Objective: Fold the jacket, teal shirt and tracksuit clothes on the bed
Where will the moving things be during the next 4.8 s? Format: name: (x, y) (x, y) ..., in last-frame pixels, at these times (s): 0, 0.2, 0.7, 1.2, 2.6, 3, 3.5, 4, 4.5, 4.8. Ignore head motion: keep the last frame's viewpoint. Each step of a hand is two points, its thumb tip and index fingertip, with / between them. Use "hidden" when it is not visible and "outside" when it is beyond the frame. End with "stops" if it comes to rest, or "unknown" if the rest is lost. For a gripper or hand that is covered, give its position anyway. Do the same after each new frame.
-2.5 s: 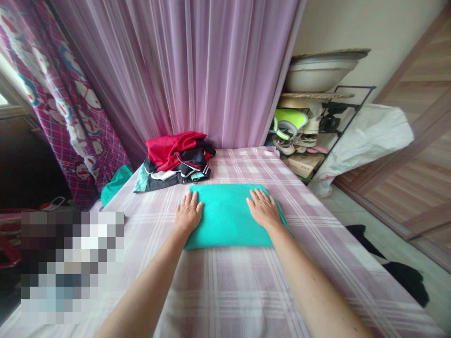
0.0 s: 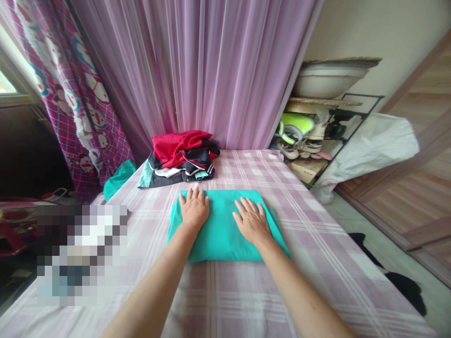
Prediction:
left hand: (210, 198)/(207, 190) (230, 207)/(227, 197) (201, 206)/(196, 195) (202, 206)/(197, 196) (204, 202)/(198, 191) stops
right hand: (236, 213)/(236, 202) (236, 212)/(235, 202) (221, 203)/(223, 194) (246, 196)/(243, 191) (233, 188)/(231, 179) (219, 202)/(219, 194) (230, 217)/(229, 203) (257, 202)/(259, 192) (244, 186)/(247, 177) (228, 199)/(228, 189)

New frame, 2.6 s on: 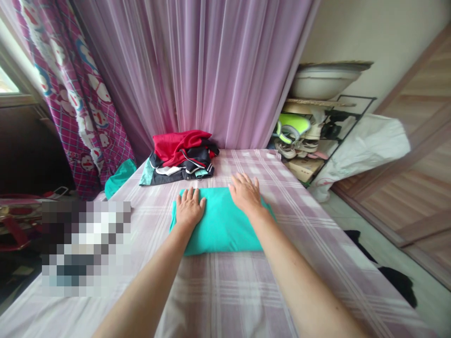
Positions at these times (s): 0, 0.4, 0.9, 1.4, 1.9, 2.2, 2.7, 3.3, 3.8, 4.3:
right hand: (231, 185)/(230, 176) (218, 198)/(218, 191) (229, 212)/(228, 199) (255, 198)/(256, 189) (242, 183)/(245, 174) (227, 195)/(227, 186) (219, 209)/(216, 200) (221, 210)/(218, 203) (222, 211)/(218, 204) (229, 216)/(225, 209)

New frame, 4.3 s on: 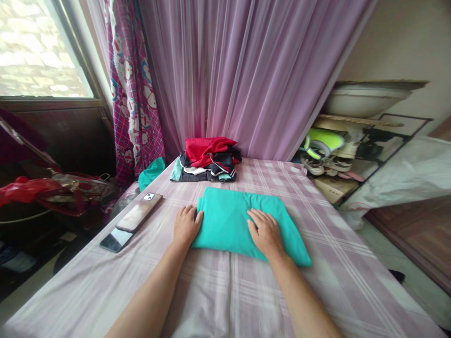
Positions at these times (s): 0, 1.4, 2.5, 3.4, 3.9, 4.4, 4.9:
teal shirt: (244, 224) (275, 168) stops
left hand: (201, 212)/(199, 208) (241, 172)/(235, 165) (211, 199)/(211, 199) (212, 200)/(212, 200) (202, 173)/(200, 173) (198, 159)/(196, 160) (219, 197)/(217, 203)
right hand: (251, 219)/(247, 212) (308, 169)/(316, 167) (261, 204)/(256, 204) (274, 198)/(271, 200) (272, 198)/(268, 200) stops

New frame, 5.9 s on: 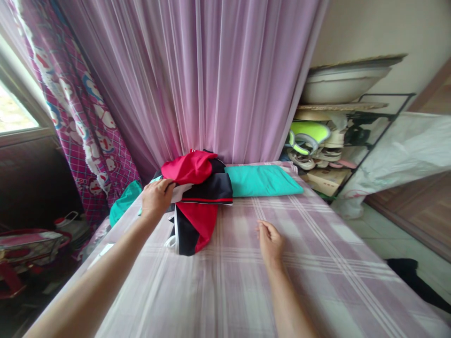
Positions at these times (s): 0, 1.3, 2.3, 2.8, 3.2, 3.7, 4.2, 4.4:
red, white and navy zip jacket: (193, 175) (203, 207) (228, 211) (219, 239) (207, 255) (205, 256) (209, 211) (209, 260)
left hand: (173, 184)/(173, 184) (169, 203)/(161, 205) (169, 220)/(174, 212) (146, 240)/(146, 243) (156, 234)/(160, 229) (170, 212)/(169, 207) (137, 158)/(142, 165) (142, 236)/(143, 239)
right hand: (260, 222)/(256, 222) (290, 222)/(284, 219) (321, 220)/(312, 220) (312, 233)/(310, 238) (272, 213)/(271, 207) (240, 194)/(243, 187) (270, 148)/(264, 149) (295, 236)/(299, 234)

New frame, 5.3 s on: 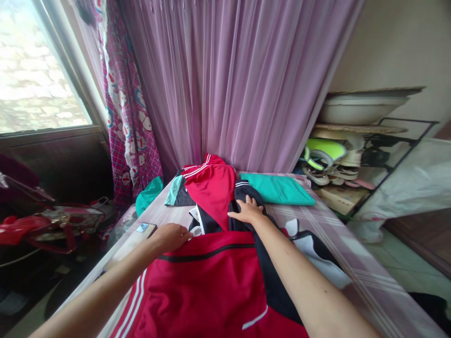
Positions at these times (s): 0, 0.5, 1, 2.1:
red, white and navy zip jacket: (218, 282) (233, 283) (233, 283) (231, 275)
red and black tracksuit garment: (210, 191) (210, 191) (214, 191) (217, 172)
left hand: (191, 233)/(185, 242) (204, 259)/(200, 251) (212, 223)/(203, 202) (203, 206)/(200, 208)
right hand: (232, 216)/(237, 203) (328, 193)/(330, 194) (290, 231)/(290, 227) (292, 230)/(292, 227)

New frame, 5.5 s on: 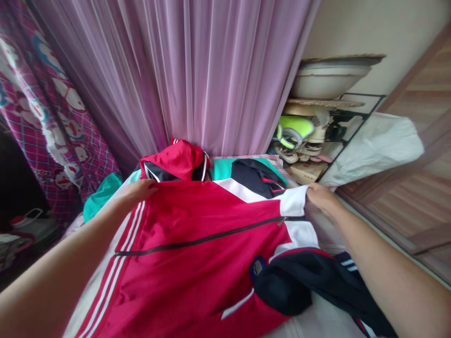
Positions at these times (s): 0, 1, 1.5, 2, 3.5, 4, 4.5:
red, white and navy zip jacket: (208, 246) (205, 243) (206, 254) (212, 250) (214, 279) (215, 268) (218, 259)
right hand: (306, 191)/(299, 190) (334, 297)/(323, 296) (307, 255)/(307, 262) (315, 255)/(314, 252) unknown

